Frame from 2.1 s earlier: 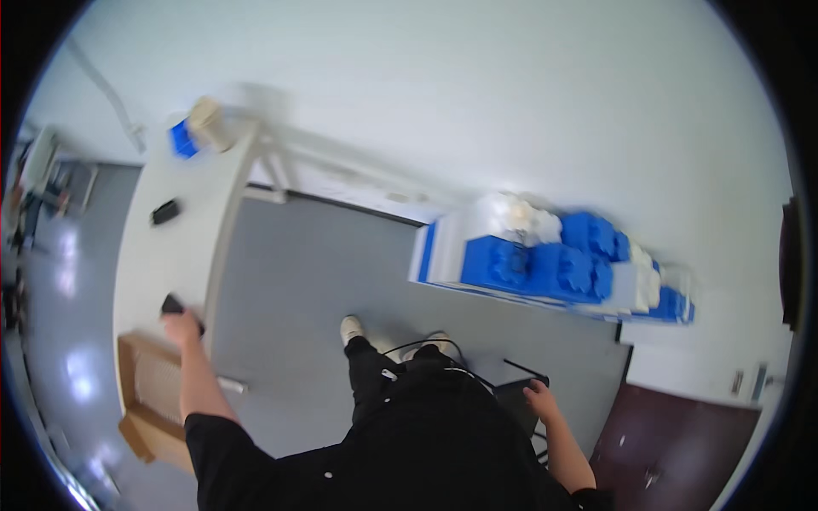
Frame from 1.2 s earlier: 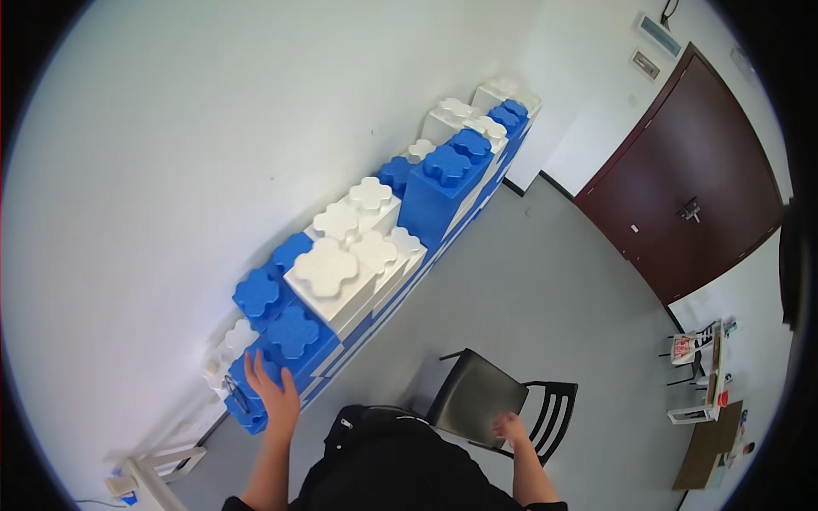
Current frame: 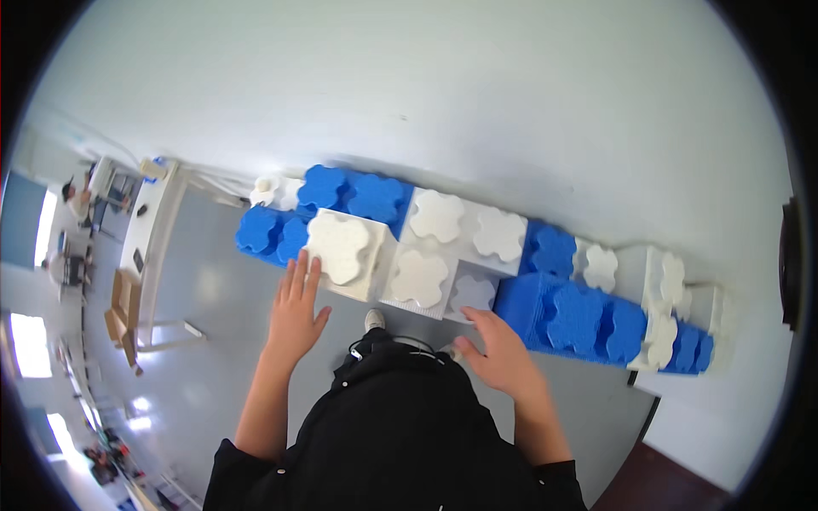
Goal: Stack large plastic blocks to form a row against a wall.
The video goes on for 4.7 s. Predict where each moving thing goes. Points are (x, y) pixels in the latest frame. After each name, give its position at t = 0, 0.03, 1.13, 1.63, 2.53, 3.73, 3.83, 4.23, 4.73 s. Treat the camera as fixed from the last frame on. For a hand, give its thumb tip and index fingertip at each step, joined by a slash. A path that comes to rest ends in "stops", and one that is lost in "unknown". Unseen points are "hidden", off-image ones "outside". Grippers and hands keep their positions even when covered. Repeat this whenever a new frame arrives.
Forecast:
white single-stud plastic block: (348, 253) (348, 253) (314, 210) (241, 218) (236, 217) (229, 188) (261, 185) (309, 173) (308, 170)
left hand: (322, 307)/(315, 255) (324, 313)/(312, 260) (328, 295)/(328, 239) (255, 285)/(243, 257) (229, 234)/(212, 206) (228, 201)/(206, 145) (265, 195)/(245, 140) (323, 179)/(312, 131) (319, 182)/(304, 135)
right hand: (464, 340)/(470, 312) (451, 335)/(456, 305) (354, 262)/(338, 158) (253, 240)/(242, 168) (250, 231)/(254, 177) (338, 271)/(339, 235) (366, 269)/(375, 233) (411, 283)/(433, 254) (409, 285)/(429, 256)

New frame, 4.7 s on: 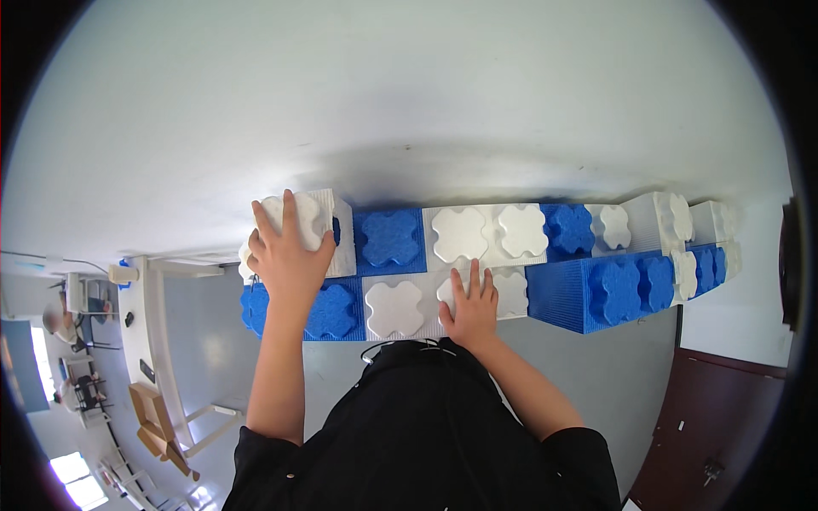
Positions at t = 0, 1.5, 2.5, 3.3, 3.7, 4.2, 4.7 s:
white single-stud plastic block: (308, 231) (315, 233) (313, 233) (268, 236) (376, 306) (385, 316) (386, 304)
left hand: (324, 239)/(289, 193) (326, 239)/(292, 193) (314, 270)/(330, 189) (235, 274)/(245, 181) (362, 331)/(372, 254) (339, 296)/(319, 268) (350, 298)/(334, 274)

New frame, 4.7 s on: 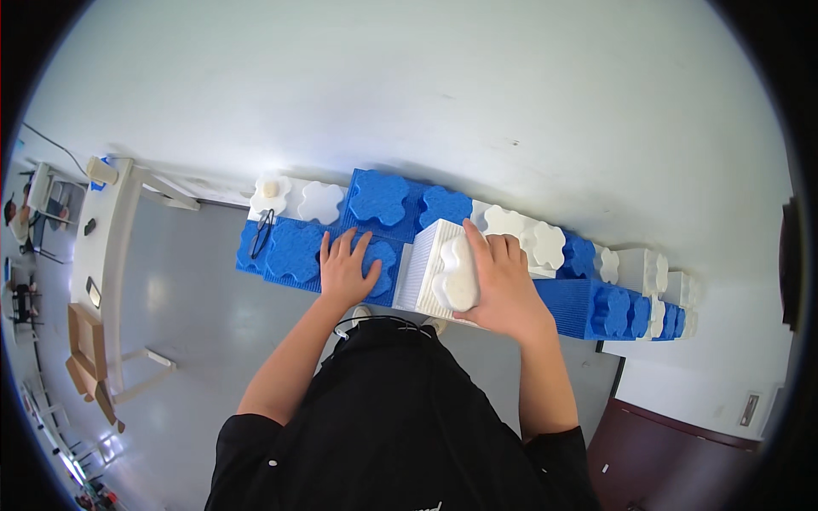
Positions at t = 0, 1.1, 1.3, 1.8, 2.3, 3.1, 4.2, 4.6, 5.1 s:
white single-stud plastic block: (450, 271) (434, 277) (451, 262) (508, 299) (501, 293) (523, 285) (519, 222) (508, 226) (510, 225)
left hand: (376, 263)/(368, 234) (380, 263)/(371, 234) (380, 262)/(371, 234) (374, 263)/(366, 235) (370, 265)/(362, 236) (446, 272)/(440, 234) unknown
right hand: (459, 314)/(470, 227) (458, 308)/(450, 235) (494, 302)/(491, 217) (533, 332)/(533, 264) (526, 317)/(519, 260) (540, 311)/(534, 247) (529, 253)/(525, 176) (521, 254)/(516, 184) (518, 252)/(514, 182)

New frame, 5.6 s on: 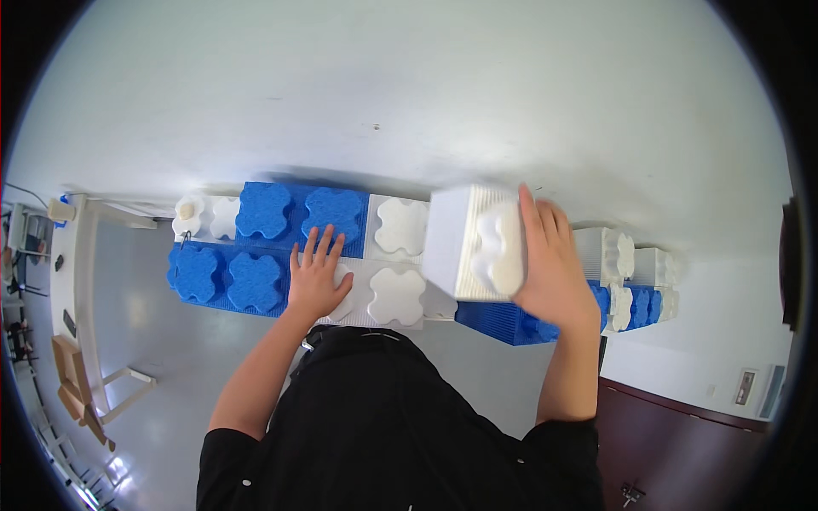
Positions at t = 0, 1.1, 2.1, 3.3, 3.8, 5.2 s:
white single-stud plastic block: (478, 243) (457, 303) (456, 298) (454, 302) (457, 300) (481, 227)
right hand: (508, 271)/(521, 192) (466, 318)/(466, 271) (461, 321)/(460, 270) (460, 317)/(454, 273) (464, 319)/(448, 278) (499, 256)/(496, 181)

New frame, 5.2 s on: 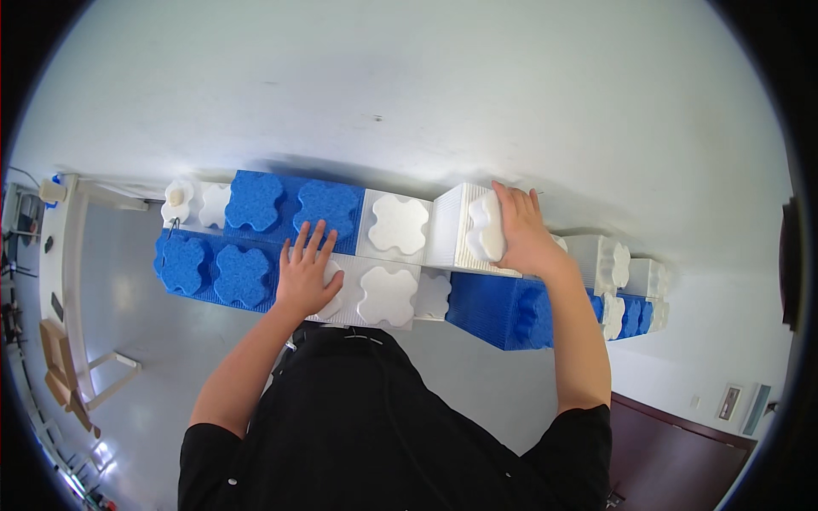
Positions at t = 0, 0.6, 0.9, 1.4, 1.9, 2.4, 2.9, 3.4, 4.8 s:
white single-stud plastic block: (476, 229) (473, 228) (490, 211) (421, 213) (412, 217) (410, 217) (414, 214) (394, 188) (346, 197)
left hand: (337, 275)/(331, 232) (340, 274)/(332, 231) (339, 273)/(331, 231) (343, 273)/(336, 231) (345, 274)/(338, 232) (345, 273)/(337, 231) (260, 252)/(237, 225) (254, 251)/(224, 229) (261, 252)/(241, 241)
right hand: (493, 259)/(495, 183) (495, 261)/(494, 186) (521, 247)/(529, 150) (435, 243)/(434, 152) (419, 249)/(417, 163) (418, 249)/(416, 163) (422, 246)/(419, 160) (416, 226)/(419, 113) (352, 228)/(348, 138)

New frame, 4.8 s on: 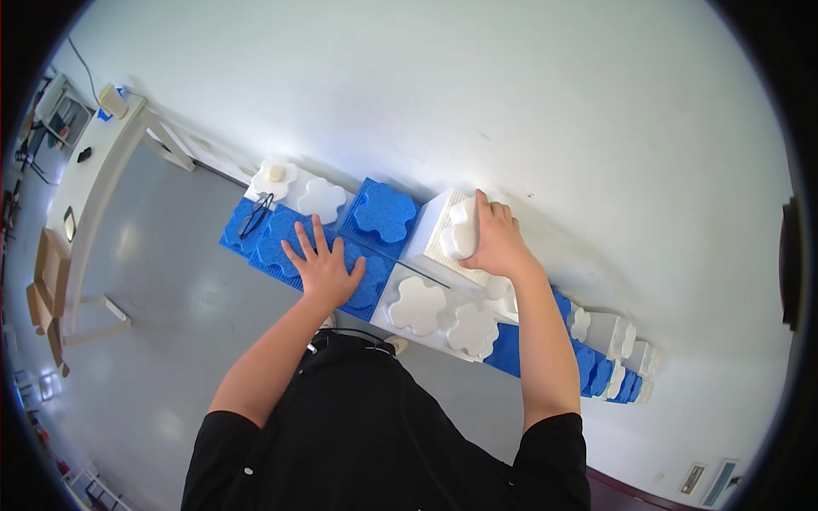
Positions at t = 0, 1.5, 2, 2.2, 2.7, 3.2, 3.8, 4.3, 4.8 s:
white single-stud plastic block: (450, 238) (391, 204) (387, 207) (385, 205) (389, 202) (382, 201) (384, 199) (386, 197) (390, 169)
left hand: (359, 260)/(336, 243) (363, 264)/(340, 249) (361, 266)/(339, 252) (360, 265)/(338, 248) (348, 261)/(327, 225) (370, 215)/(436, 185) (362, 213)/(425, 189) (368, 203)/(430, 182) (328, 177)/(458, 127)
right hand: (464, 266)/(481, 194) (402, 228)/(424, 143) (399, 225)/(415, 150) (391, 225)/(412, 147) (434, 292)/(473, 264) (399, 274)/(426, 248) stops

